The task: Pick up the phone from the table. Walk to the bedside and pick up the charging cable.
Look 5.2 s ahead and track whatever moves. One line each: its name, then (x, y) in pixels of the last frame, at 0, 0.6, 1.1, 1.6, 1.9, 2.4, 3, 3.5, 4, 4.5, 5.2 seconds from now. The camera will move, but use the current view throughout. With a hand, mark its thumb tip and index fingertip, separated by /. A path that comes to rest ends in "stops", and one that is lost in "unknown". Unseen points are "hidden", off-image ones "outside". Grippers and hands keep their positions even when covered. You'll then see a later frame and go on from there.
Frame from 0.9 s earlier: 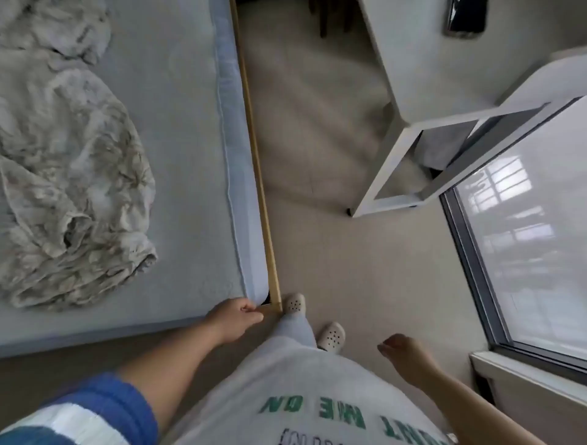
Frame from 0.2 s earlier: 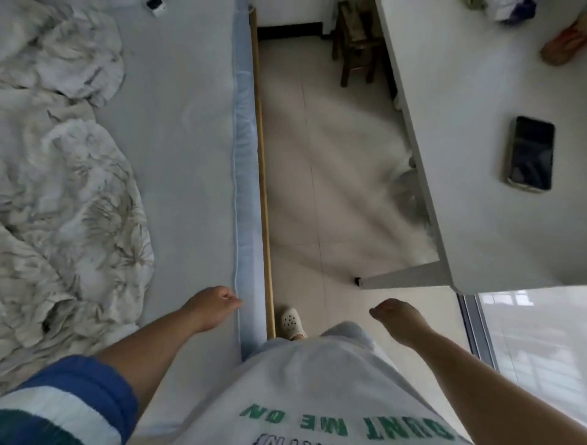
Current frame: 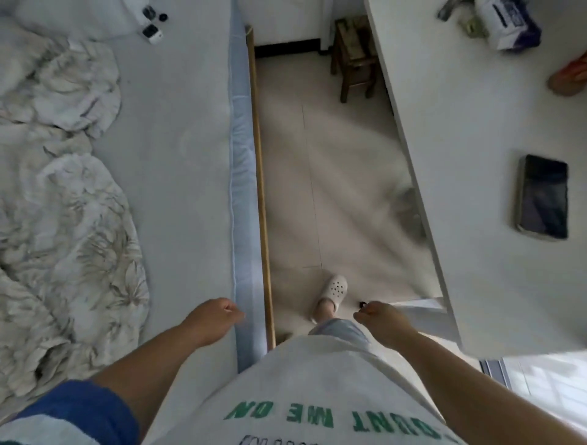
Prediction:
black smartphone in clear case: (544, 196) (544, 196) (542, 192) (498, 181) (410, 123) (271, 71) (195, 53) (182, 47) (160, 53) (186, 82) (115, 13)
white charging cable: hidden (240, 36) (240, 36) (240, 36) (240, 36) (240, 36) (240, 36) (240, 36) (240, 36) (205, 87) (195, 52)
left hand: (242, 313)/(236, 313) (306, 180)/(297, 186) (375, 138)/(373, 135) (395, 137)/(398, 141) (415, 102)/(416, 125) (271, 39)/(289, 55) (193, 28)/(203, 49) (176, 24)/(188, 43) (148, 31)/(163, 49) (173, 70)/(183, 75) (96, 2)/(109, 7)
right hand: (357, 317)/(361, 327) (411, 171)/(406, 172) (510, 188)/(578, 201) (480, 173)/(502, 191) (397, 122)/(405, 137) (262, 50)/(272, 69) (257, 24)/(270, 41) outside/(249, 1) (193, 5)/(200, 6) (158, 62)/(164, 62) outside

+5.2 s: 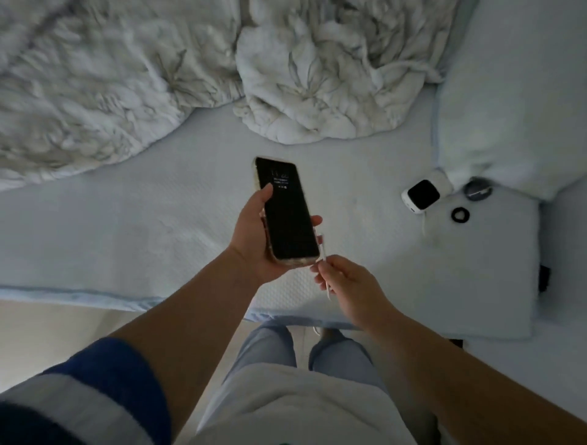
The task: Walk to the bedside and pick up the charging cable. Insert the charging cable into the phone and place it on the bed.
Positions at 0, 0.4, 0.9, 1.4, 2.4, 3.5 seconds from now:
black smartphone in clear case: (286, 210) (298, 217) (268, 246) (204, 200) (278, 241) (450, 292)
white charging cable: (327, 287) (330, 272) (369, 289) (335, 277) (346, 319) (370, 340)
left hand: (274, 189)/(306, 197) (277, 182)/(340, 196) (231, 195)/(315, 214) (110, 136)/(238, 145) (200, 190)/(324, 202) (441, 276)/(442, 280)
right hand: (320, 261)/(311, 275) (350, 255)/(328, 255) (441, 226)/(384, 232) (275, 322)/(262, 336) (318, 363)/(286, 395) (460, 307)/(457, 306)

